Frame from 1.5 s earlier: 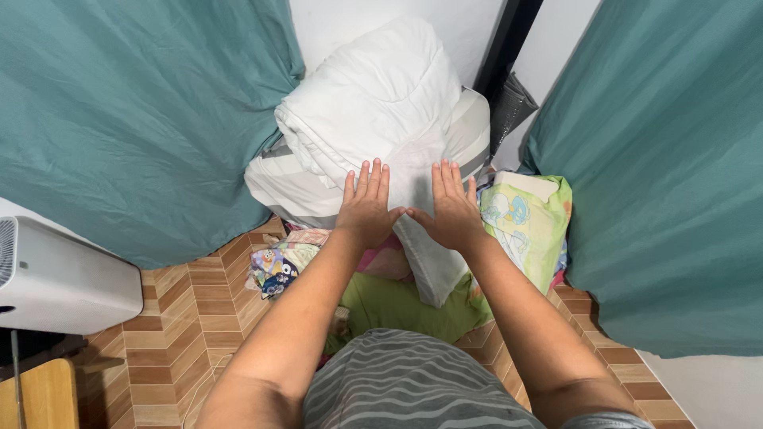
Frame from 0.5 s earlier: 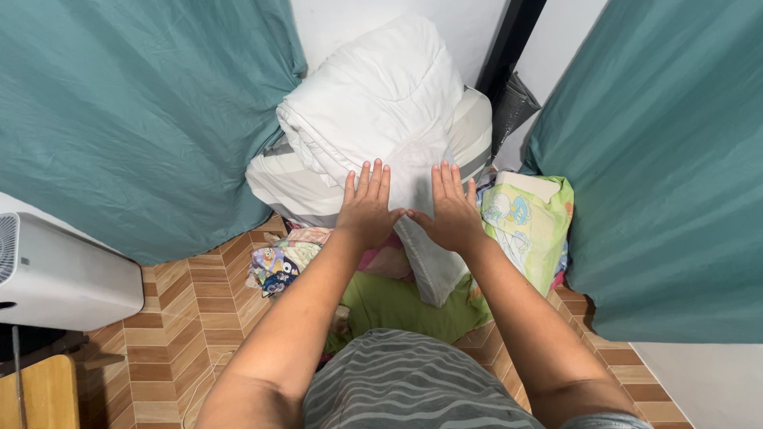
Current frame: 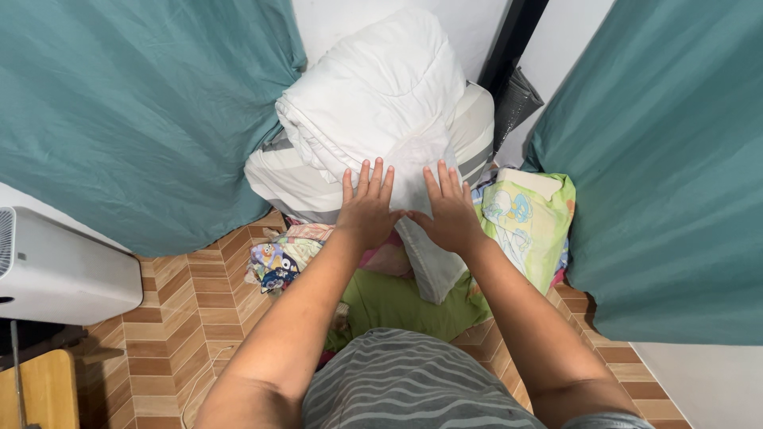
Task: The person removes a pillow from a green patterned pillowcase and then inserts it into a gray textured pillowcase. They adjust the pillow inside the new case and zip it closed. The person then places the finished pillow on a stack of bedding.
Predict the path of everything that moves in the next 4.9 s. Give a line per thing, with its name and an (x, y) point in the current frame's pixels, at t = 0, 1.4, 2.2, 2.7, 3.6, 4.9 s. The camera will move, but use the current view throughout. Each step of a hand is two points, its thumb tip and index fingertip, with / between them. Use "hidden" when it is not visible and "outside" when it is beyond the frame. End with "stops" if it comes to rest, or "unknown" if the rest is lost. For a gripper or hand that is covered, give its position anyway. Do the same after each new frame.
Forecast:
white pillowcase: (427, 253) (427, 186) (431, 179) (455, 177) (355, 241) (390, 277)
blue floral pillow: hidden hidden hidden hidden (222, 194) (362, 266)
left hand: (404, 214)/(388, 168) (346, 358)/(342, 336) (355, 374)/(345, 376) (337, 305)/(336, 306) (293, 266)/(292, 247) (360, 243)/(334, 223)
right hand: (408, 215)/(429, 169) (375, 215)/(375, 184) (415, 193)/(418, 186) (487, 142)/(488, 135) (498, 249)/(491, 255) (395, 227)/(382, 227)

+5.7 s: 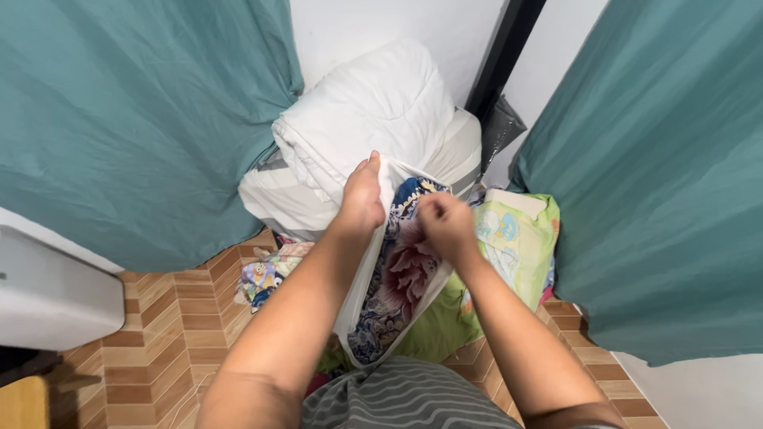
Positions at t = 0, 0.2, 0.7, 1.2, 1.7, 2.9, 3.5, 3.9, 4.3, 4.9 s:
white pillowcase: (367, 256) (377, 279) (421, 279) (421, 254) (404, 262) (392, 267) (383, 286) (416, 251) (400, 267) (389, 277)
blue floral pillow: (403, 272) (413, 267) (468, 227) (493, 263) (474, 238) (409, 211) (396, 196) (413, 165) (402, 176) (408, 191)
left hand: (372, 152)/(379, 156) (388, 146)/(400, 145) (433, 184)/(441, 195) (420, 191)/(416, 184) (391, 154)/(395, 162) (408, 201)/(384, 185) (366, 175)/(345, 161) (378, 169)/(354, 150) (372, 184)/(343, 170) (379, 219)/(355, 199)
right hand: (421, 208)/(416, 212) (416, 209)/(447, 183) (439, 209)/(466, 184) (429, 214)/(428, 201) (426, 214)/(433, 190) (457, 188)/(471, 169) (514, 171)/(505, 182) (530, 139)/(523, 146) (527, 143)/(512, 146) (520, 146)/(508, 150)

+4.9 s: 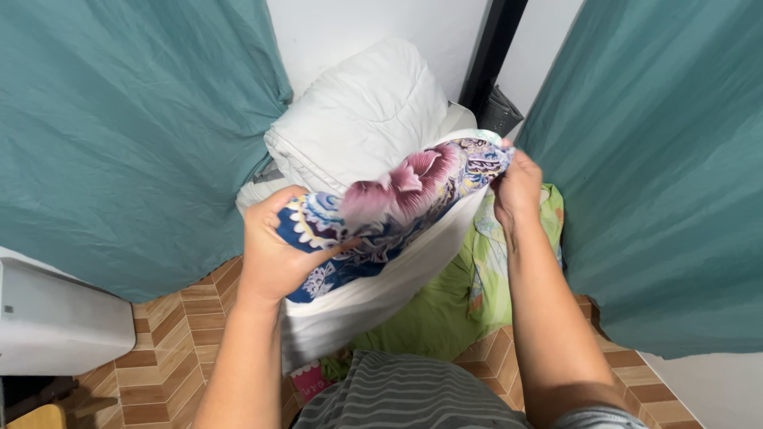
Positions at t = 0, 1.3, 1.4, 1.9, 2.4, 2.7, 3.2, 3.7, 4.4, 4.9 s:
white pillowcase: (376, 292) (358, 324) (367, 310) (286, 272) (307, 236) (318, 249) (328, 230) (325, 208) (294, 187) (315, 198)
blue floral pillow: (381, 209) (368, 216) (366, 202) (381, 212) (438, 219) (487, 212) (507, 192) (493, 196) (459, 205) (434, 259)
left hand: (353, 239)/(327, 221) (312, 215)/(284, 207) (291, 182)/(265, 180) (392, 206)/(367, 181) (248, 211)/(219, 229) (200, 211)/(210, 209) (123, 251)/(150, 234) (284, 252)/(286, 252) (251, 246)/(284, 238) (240, 259)/(274, 241)
right hand: (504, 146)/(491, 151) (452, 228)/(457, 217) (454, 257)/(454, 237) (384, 234)/(393, 154) (451, 225)/(458, 173) (516, 211)/(519, 158) (553, 173)/(587, 131) (577, 172)/(580, 150) (533, 202)/(529, 184) (440, 226)/(444, 176)

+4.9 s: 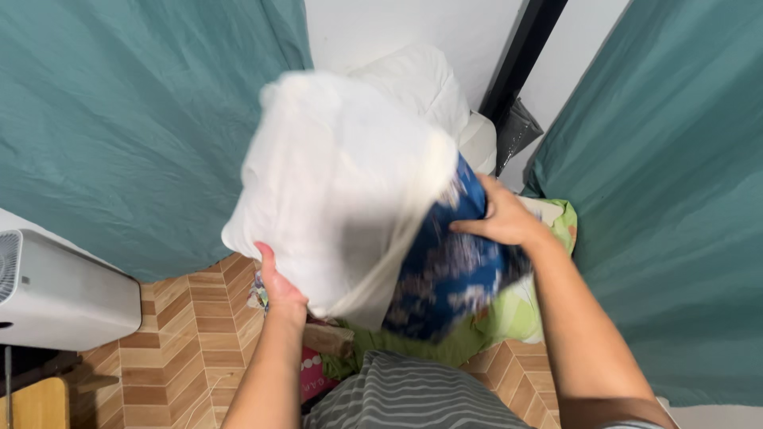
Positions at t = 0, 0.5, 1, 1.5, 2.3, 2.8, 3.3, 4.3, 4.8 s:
white pillowcase: (334, 191) (329, 231) (332, 231) (347, 234) (344, 193) (358, 222) (271, 117) (299, 278) (299, 278)
blue floral pillow: (447, 262) (449, 301) (475, 283) (490, 291) (431, 288) (470, 284) (435, 250) (398, 223) (389, 232)
left hand: (255, 243)/(289, 229) (241, 231)/(246, 229) (237, 167)/(244, 172) (205, 187)/(211, 191) (230, 154)/(230, 152) (297, 218)/(293, 192) (171, 34)/(196, 24) (338, 211)/(332, 190) (325, 213)/(318, 204)
right hand: (457, 230)/(465, 182) (408, 270)/(419, 225) (426, 260)/(431, 224) (453, 256)/(461, 236) (464, 265)/(461, 233) (444, 260)/(440, 235) (451, 255)/(455, 229) (489, 207)/(510, 172) (509, 161)/(500, 171)

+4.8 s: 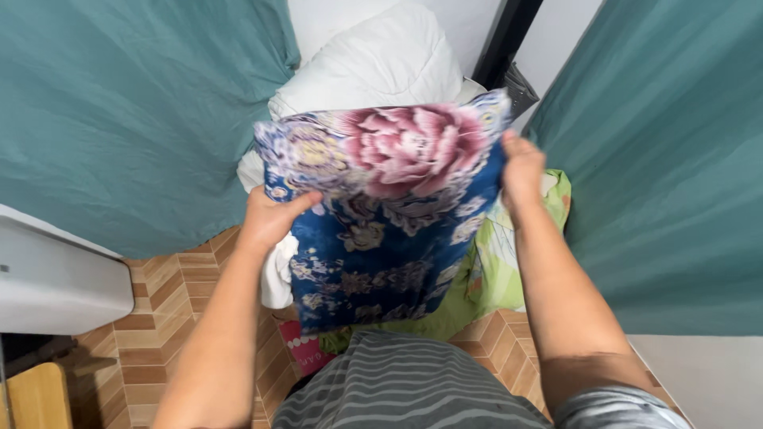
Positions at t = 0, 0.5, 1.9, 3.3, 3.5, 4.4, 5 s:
white pillowcase: (278, 272) (349, 265) hidden hidden hidden hidden hidden
blue floral pillow: (381, 214) (329, 188) (334, 191) (338, 205) (336, 208) (400, 250) (367, 209)
left hand: (314, 198)/(307, 190) (316, 181)/(313, 189) (317, 193)/(306, 194) (295, 264)/(302, 258) (304, 277)/(311, 271) (381, 231)/(369, 212) (374, 241)/(347, 225)
right hand: (502, 134)/(494, 145) (344, 303)/(359, 228) (477, 331)/(487, 328) (459, 206)/(453, 198) (442, 206)/(438, 186) (413, 175)/(422, 175) (357, 247)/(374, 236)

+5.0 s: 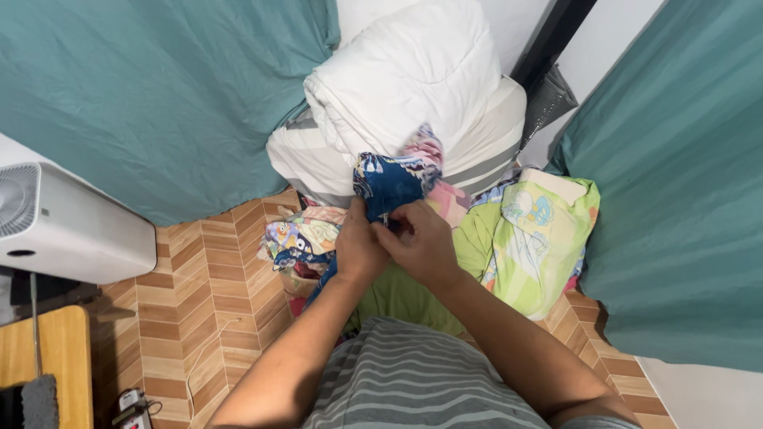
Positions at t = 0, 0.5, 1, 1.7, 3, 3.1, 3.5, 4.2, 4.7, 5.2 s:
blue floral pillow: (391, 191) (405, 205) (395, 218) (364, 245) (453, 196) (485, 166) (479, 104) (442, 122) stops
pillow in green patterned pillowcase: (542, 238) (542, 238) (542, 238) (542, 238) (542, 238) (542, 238) (542, 238) (516, 207) (519, 195) (444, 177)
left hand: (393, 225)/(368, 205) (416, 230)/(392, 228) (424, 223)/(412, 237) (354, 229)/(343, 212) (410, 188)/(394, 149) (408, 193)/(391, 159) (392, 259)/(383, 232) (379, 301)/(370, 282) (389, 293)/(381, 277) (393, 235)/(364, 219)
right hand: (377, 228)/(395, 219) (423, 224)/(424, 224) (420, 241)/(419, 195) (389, 267)/(387, 231) (472, 234)/(478, 231) (500, 203)/(508, 196) (444, 157)/(460, 151) (493, 241)/(521, 222) (540, 222)/(540, 223) (482, 220)/(480, 218)

